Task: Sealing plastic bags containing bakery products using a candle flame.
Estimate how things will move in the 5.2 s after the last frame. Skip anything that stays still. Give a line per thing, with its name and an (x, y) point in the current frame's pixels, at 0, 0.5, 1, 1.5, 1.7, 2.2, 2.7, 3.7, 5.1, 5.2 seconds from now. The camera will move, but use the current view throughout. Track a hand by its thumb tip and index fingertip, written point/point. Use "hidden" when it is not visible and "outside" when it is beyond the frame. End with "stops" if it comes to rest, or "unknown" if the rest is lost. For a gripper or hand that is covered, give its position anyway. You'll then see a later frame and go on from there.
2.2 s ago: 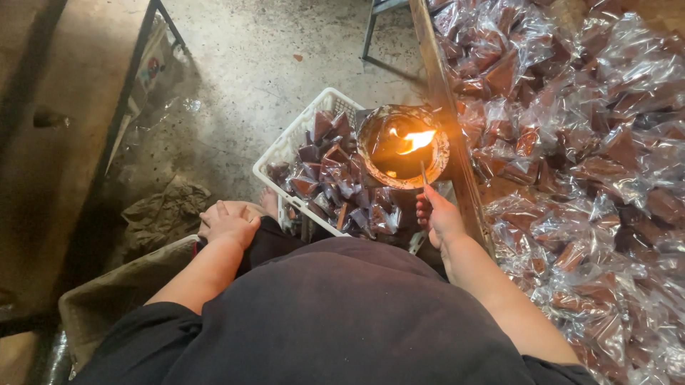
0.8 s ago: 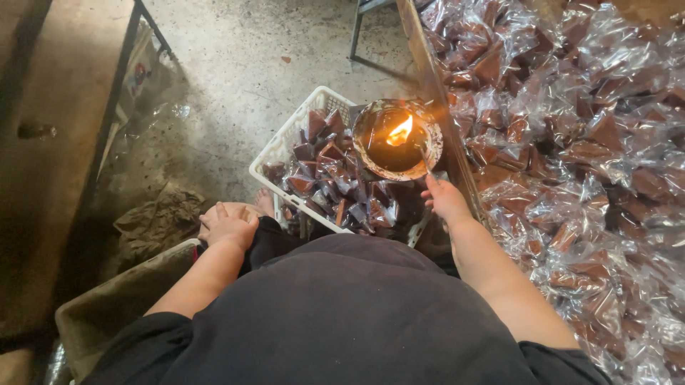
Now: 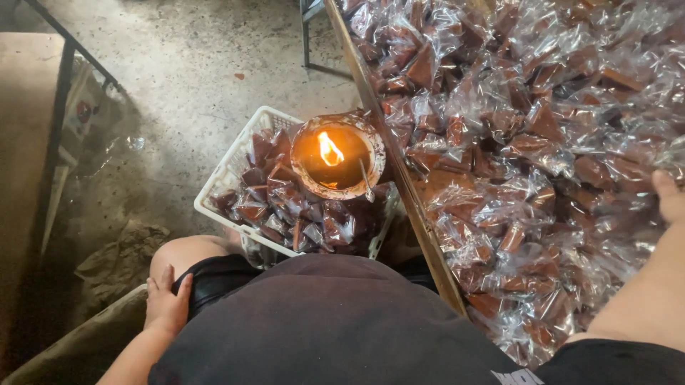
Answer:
bagged brown cake wedge: hidden hidden (526, 174) (583, 129) (666, 86) (327, 246) (335, 232) (331, 235) (348, 231) (338, 220)
left hand: (187, 272)/(169, 266) (189, 255)/(171, 250) (187, 257)/(171, 251) (186, 264)/(171, 257) (192, 261)/(158, 244) (323, 215)/(336, 243) (306, 218)/(339, 211) (327, 226)/(324, 221) (350, 237)/(348, 236) (340, 213)/(343, 226)
right hand: (656, 166)/(666, 182) (571, 179)/(598, 191) (525, 186)/(549, 186) (572, 145)/(601, 155) (653, 100)/(647, 100) (351, 238)/(355, 215) (354, 217)/(358, 219) (342, 231)/(338, 213) (385, 190)/(378, 188) (391, 187)/(383, 185)

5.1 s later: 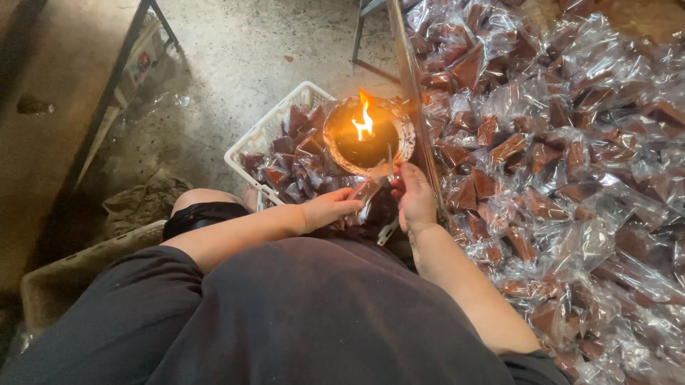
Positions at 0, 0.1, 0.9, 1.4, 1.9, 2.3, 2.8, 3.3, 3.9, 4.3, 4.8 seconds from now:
bagged brown cake wedge: (362, 200) (354, 187) (352, 202) hidden hidden hidden hidden hidden hidden hidden hidden
bagged brown cake wedge: (461, 194) (461, 194) (461, 194) (464, 188) (467, 182) (414, 167) (339, 213) (347, 195) (352, 199) (352, 200) (353, 177)
left hand: (362, 205)/(360, 206) (357, 180)/(358, 194) (354, 202)/(351, 173) (340, 194)/(336, 184) (333, 196)/(334, 189) (341, 204)/(343, 183) (340, 193)/(344, 203) (341, 202)/(340, 181) (343, 198)/(346, 182) (357, 217)/(354, 199) (364, 166)/(364, 182)
right hand: (406, 166)/(399, 164) (412, 165)/(405, 162) (359, 200)/(372, 215) (428, 184)/(448, 174) (439, 176)/(467, 183) (433, 157)/(447, 155) (350, 215)/(349, 205) (372, 183)/(410, 155) (367, 187)/(367, 196) (370, 180)/(375, 166) (394, 171)/(393, 167)

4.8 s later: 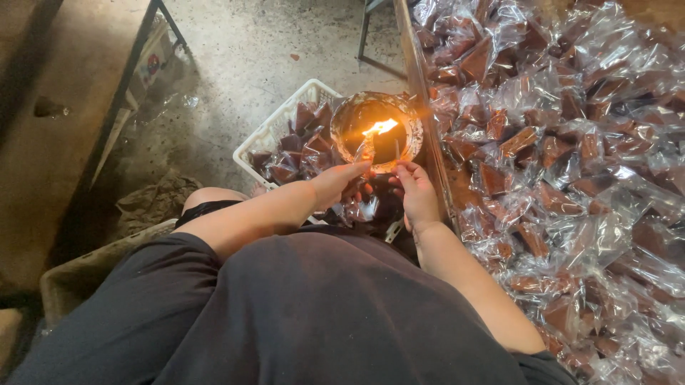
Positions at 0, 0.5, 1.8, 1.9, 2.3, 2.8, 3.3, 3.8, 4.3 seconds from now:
bagged brown cake wedge: (360, 173) (370, 198) hidden hidden hidden hidden hidden hidden hidden
bagged brown cake wedge: hidden hidden (410, 174) (356, 196) (353, 198) (358, 194) (363, 207) (356, 179) (355, 191)
left hand: (371, 162)/(370, 179) (372, 199)/(374, 184) (359, 202)/(357, 172) (368, 204)/(368, 181) (355, 201)/(355, 191) (348, 188)/(345, 179) (366, 216)/(369, 208) (358, 161)/(363, 181) (356, 190)/(350, 171)
right hand: (401, 167)/(400, 163) (388, 169)/(391, 178) (389, 176)/(388, 166) (368, 191)/(379, 167) (372, 189)/(391, 152) (373, 185)/(374, 188) (358, 196)/(362, 185) (403, 167)/(400, 167) (370, 180)/(374, 188)

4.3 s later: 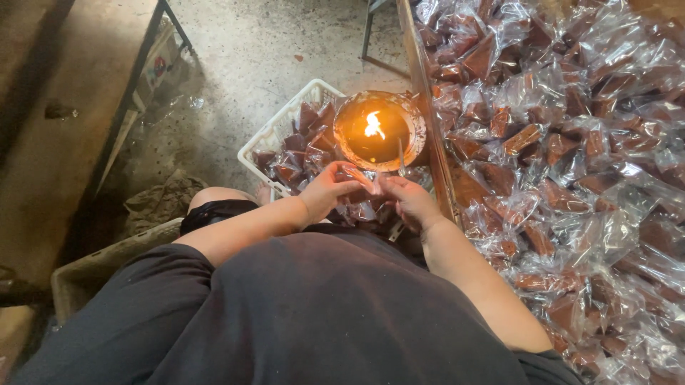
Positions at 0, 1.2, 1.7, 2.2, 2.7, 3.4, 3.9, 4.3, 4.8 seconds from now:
bagged brown cake wedge: (498, 180) (362, 198) (361, 197) (381, 204) (360, 171) (368, 187) (305, 164) hidden hidden
left hand: (361, 186)/(355, 168) (352, 186)/(360, 176) (364, 192)/(361, 182) (375, 227)/(375, 190) (371, 162)/(376, 168) (367, 190)/(364, 172) (305, 171)/(296, 164) (280, 195)/(279, 197) (249, 199)/(244, 190)
right hand: (376, 176)/(379, 185) (383, 192)/(380, 188) (372, 193)/(377, 166) (382, 185)/(382, 189) (412, 164)/(411, 163) (383, 183)/(384, 193) (374, 197)/(379, 205) (487, 156)/(506, 141) (486, 180)/(518, 160)

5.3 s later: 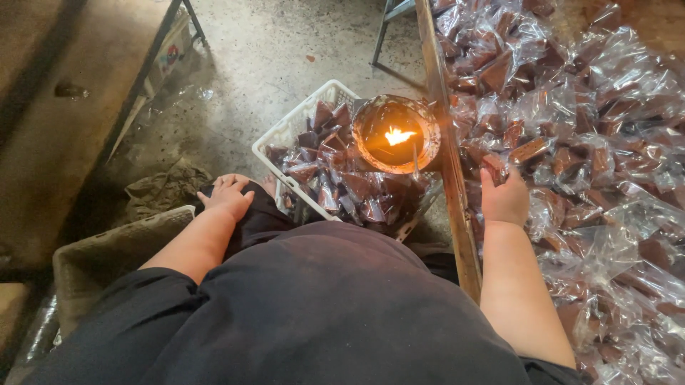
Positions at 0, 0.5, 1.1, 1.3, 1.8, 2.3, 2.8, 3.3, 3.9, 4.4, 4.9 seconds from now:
bagged brown cake wedge: (496, 168) (491, 171) (497, 167) (500, 164) (526, 169) (385, 187) (379, 198) (382, 206) (389, 197) (381, 212) hidden
left hand: (252, 189)/(247, 182) (232, 170)/(226, 169) (256, 193)/(249, 185) (283, 193)/(287, 182) (314, 178)/(317, 177) (388, 189)/(389, 175) (380, 185)/(376, 185) (390, 206)/(379, 205) (402, 185)/(402, 195) (385, 202)/(380, 202) (337, 185)/(334, 174)
right hand: (483, 173)/(503, 170) (480, 177)/(498, 177) (488, 179)/(510, 171) (489, 175)/(510, 168) (508, 178)/(534, 175) (439, 173)/(446, 165) (395, 199)/(398, 195) (437, 169)/(438, 174) (412, 176)/(402, 179) (388, 197)/(395, 210) (412, 182)/(413, 189)

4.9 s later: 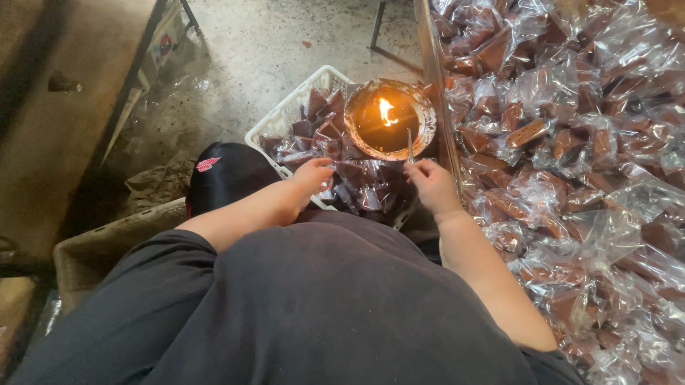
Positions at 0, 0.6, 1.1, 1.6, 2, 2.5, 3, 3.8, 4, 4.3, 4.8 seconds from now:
bagged brown cake wedge: (527, 134) (527, 134) (527, 134) (527, 134) (527, 134) (530, 136) (562, 138) (374, 188) (362, 179) (376, 188) (378, 182)
left hand: (331, 172)/(328, 160) (375, 229)/(381, 233) (351, 180)/(371, 177) (371, 194)/(369, 181) (349, 208)/(367, 184) (326, 200)/(329, 188) (348, 162)/(351, 161) (367, 177)/(361, 178) (357, 160)/(348, 165) (381, 207)/(376, 178) (375, 194)/(372, 186)
right hand: (404, 166)/(406, 173) (449, 198)/(463, 179) (449, 194)/(460, 175) (452, 193)/(460, 172) (450, 195)/(459, 173) (501, 139)/(544, 138) (549, 136)/(589, 136) (396, 162)/(393, 151) (380, 172)/(386, 172) (386, 168)/(385, 172) (418, 150)/(406, 152)

